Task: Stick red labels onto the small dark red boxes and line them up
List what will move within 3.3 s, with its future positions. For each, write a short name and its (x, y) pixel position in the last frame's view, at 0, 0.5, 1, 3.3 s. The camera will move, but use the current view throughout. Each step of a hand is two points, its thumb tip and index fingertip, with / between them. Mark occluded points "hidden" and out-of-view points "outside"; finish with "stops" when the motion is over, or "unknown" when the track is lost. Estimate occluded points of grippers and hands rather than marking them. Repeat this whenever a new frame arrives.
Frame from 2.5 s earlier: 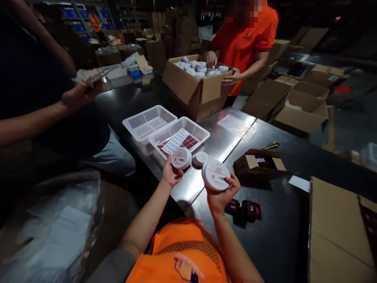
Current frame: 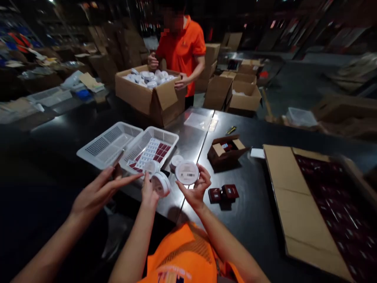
stack of round white tins: (187, 173) (185, 176) (180, 181) (167, 190)
left hand: (86, 171)/(89, 171) (147, 172)/(154, 172) (144, 174)/(152, 174) unknown
right hand: (178, 182)/(200, 175) (176, 188)/(193, 178) (173, 198)/(190, 186) (167, 206)/(172, 186)

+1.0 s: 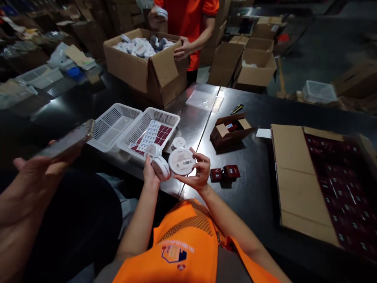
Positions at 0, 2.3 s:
stack of round white tins: (182, 162) (169, 170)
right hand: (175, 177)/(192, 166) (170, 184)/(174, 167)

